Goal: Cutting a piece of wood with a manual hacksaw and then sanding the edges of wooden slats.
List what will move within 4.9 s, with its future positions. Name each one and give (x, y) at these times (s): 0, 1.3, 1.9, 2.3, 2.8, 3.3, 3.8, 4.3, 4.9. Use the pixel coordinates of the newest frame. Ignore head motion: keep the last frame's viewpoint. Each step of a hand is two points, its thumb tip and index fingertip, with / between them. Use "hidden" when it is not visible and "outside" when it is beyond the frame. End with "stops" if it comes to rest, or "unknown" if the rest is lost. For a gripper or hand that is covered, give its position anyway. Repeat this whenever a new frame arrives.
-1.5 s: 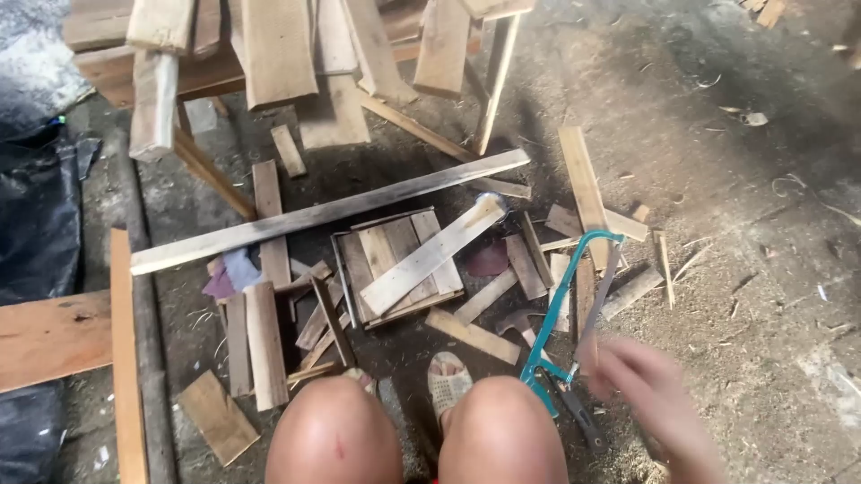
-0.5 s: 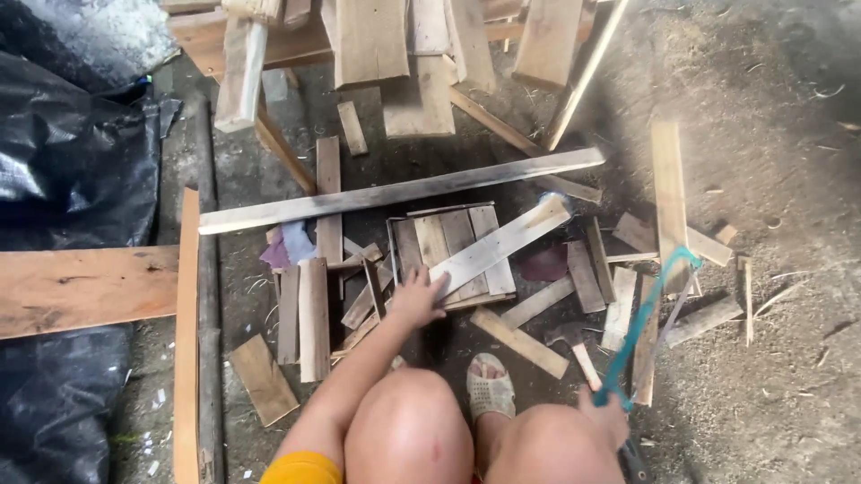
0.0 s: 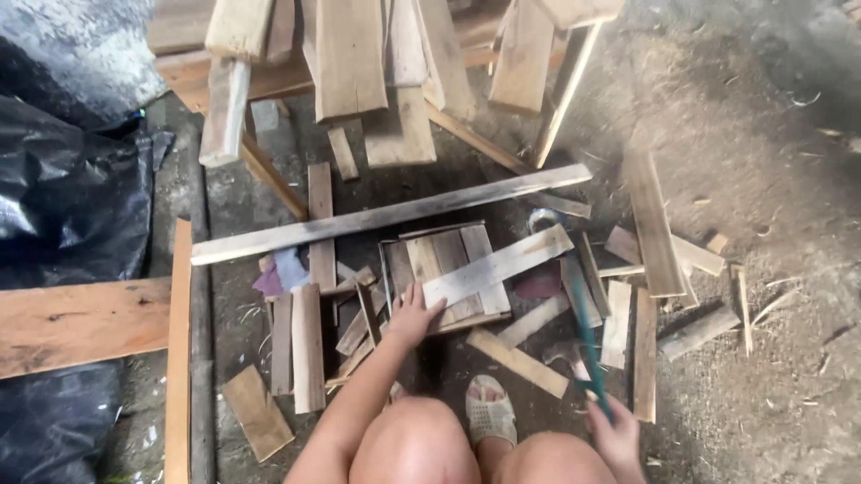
teal hacksaw: (583, 323) (510, 296) (514, 296) (512, 293) (516, 290) (516, 287) (511, 284) stops
short pale wooden slat: (492, 269) (491, 268) (492, 259) (495, 258) (496, 257) (495, 259) (495, 251) (495, 264) (496, 263)
left hand: (428, 317)/(444, 296) (430, 309)/(443, 293) (431, 308)/(449, 294) (429, 308)/(453, 290) (434, 307)/(453, 291) (439, 308)/(456, 290) (439, 306)/(453, 288) (450, 299)/(459, 277) (449, 295)/(462, 271)
right hand: (593, 405)/(589, 402) (543, 380)/(539, 373) (554, 379)/(554, 382) (553, 376)/(550, 369) (559, 371)/(558, 373) (561, 367)/(559, 369) (552, 365)/(554, 366) (545, 390)/(545, 387) (543, 387)/(542, 388)

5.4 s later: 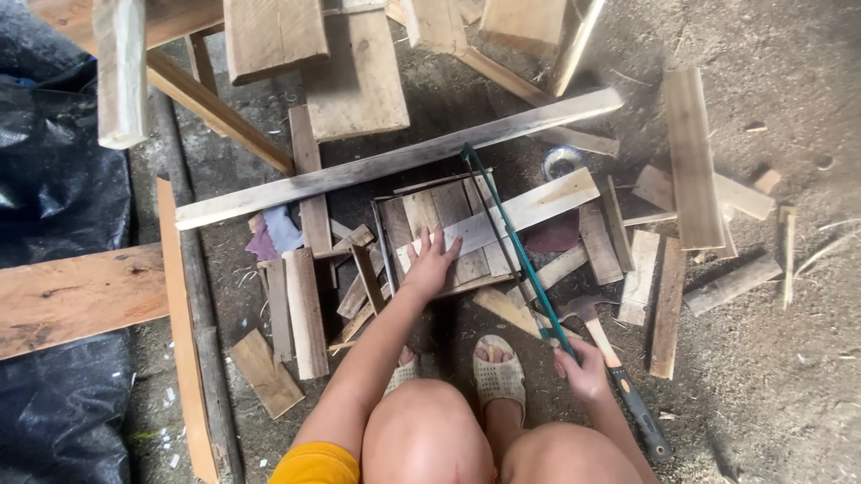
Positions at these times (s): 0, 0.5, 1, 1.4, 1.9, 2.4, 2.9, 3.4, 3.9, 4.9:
teal hacksaw: (519, 255) (517, 256) (514, 258) (504, 234) (505, 251) (511, 255) (516, 264) (532, 272) (568, 269) (542, 229)
short pale wooden slat: (498, 221) (499, 220) (498, 218) (498, 221) (496, 222) (496, 215) (505, 222) (513, 227) (519, 223) (537, 227)
left hand: (439, 270)/(459, 238) (437, 264)/(462, 238) (436, 264)/(460, 238) (436, 264)/(460, 241) (437, 264)/(456, 237) (436, 264)/(457, 236) (441, 267)/(466, 241) (494, 252)/(487, 221) (507, 248)/(498, 221) (522, 248)/(509, 215)
right hand: (558, 354)/(554, 353) (553, 354)/(556, 362) (552, 353)/(558, 362) (539, 322)/(541, 338) (535, 347)/(536, 352) (551, 352)/(551, 355) (562, 358)/(563, 360) (581, 367)/(580, 363) (588, 374)/(585, 372) (576, 327)/(574, 335)

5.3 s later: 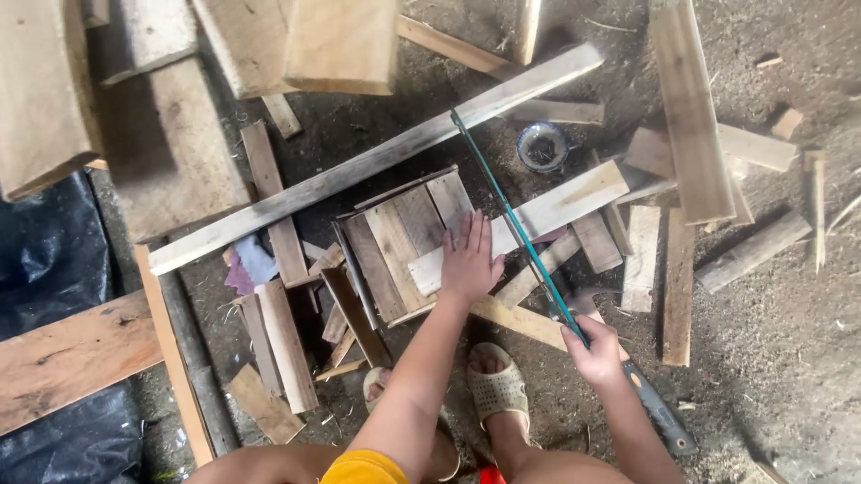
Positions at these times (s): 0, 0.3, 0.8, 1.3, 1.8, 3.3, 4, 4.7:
teal hacksaw: (519, 230) (519, 227) (518, 219) (548, 276) (547, 274) (536, 262) (540, 263) (539, 274)
right hand: (564, 327)/(569, 343) (562, 326)/(569, 342) (564, 321)/(568, 340) (597, 391)/(597, 398) (601, 382)/(606, 392) (585, 362)/(586, 370) (591, 366)/(589, 371) (597, 376)/(596, 385)

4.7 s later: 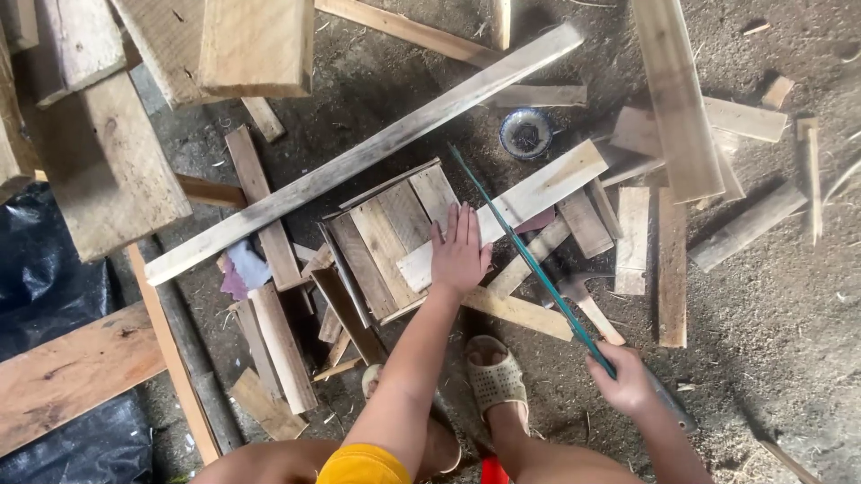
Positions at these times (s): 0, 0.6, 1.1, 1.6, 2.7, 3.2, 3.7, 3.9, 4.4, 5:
teal hacksaw: (530, 263) (534, 258) (533, 255) (487, 208) (515, 236) (510, 229) (514, 237) (520, 253) (510, 236) (534, 274)
right hand: (592, 363)/(592, 372) (596, 358)/(597, 366) (596, 359)/(598, 368) (540, 306)/(548, 319) (569, 337)/(573, 344) (561, 332)/(567, 343) (561, 350)/(561, 358) (570, 363)/(566, 367) (560, 342)/(558, 345) (581, 386)/(580, 392)

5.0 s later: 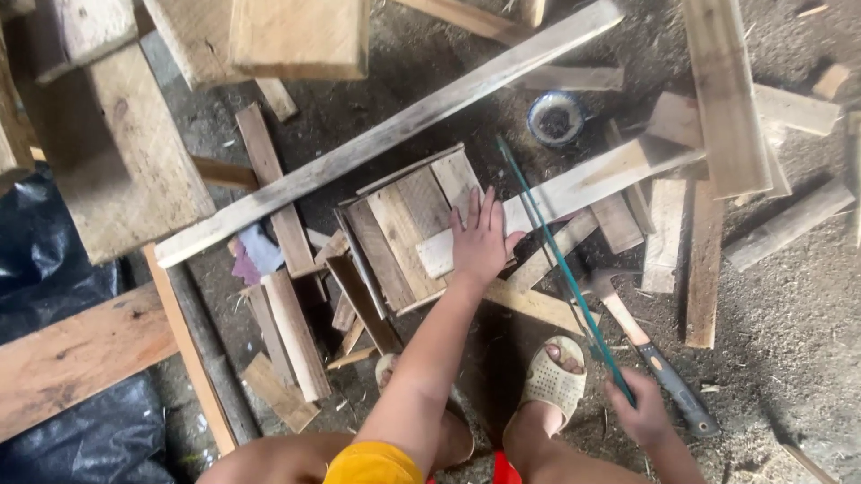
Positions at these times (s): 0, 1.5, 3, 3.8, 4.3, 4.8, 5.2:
teal hacksaw: (561, 269) (546, 235) (567, 275) (569, 288) (551, 247) (532, 207) (547, 237)
right hand: (608, 387)/(607, 393) (596, 341)/(601, 360) (617, 393)/(614, 397) (622, 407)/(622, 415) (613, 367)/(611, 370) (584, 311)/(588, 322) (600, 351)/(604, 365)

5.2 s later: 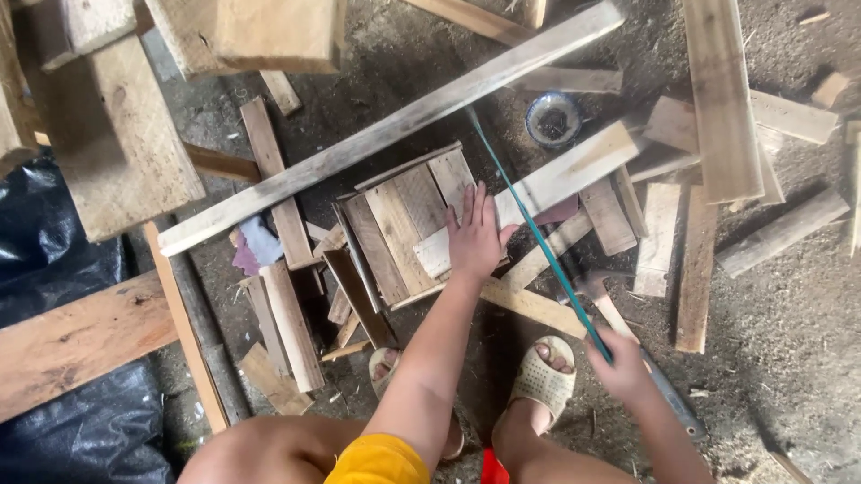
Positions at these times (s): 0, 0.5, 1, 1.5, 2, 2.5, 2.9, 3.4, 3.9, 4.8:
teal hacksaw: (538, 237) (545, 245) (516, 189) (536, 227) (553, 262) (540, 232) (523, 174) (556, 259) (523, 183) (530, 203)
right hand: (587, 349)/(591, 363) (598, 358)/(597, 368) (564, 301)/(560, 302) (581, 332)/(582, 341) (600, 384)/(596, 386) (588, 334)/(587, 344) (567, 286)/(567, 296) (604, 371)/(606, 383) (562, 297)/(566, 313) (570, 327)/(573, 329)

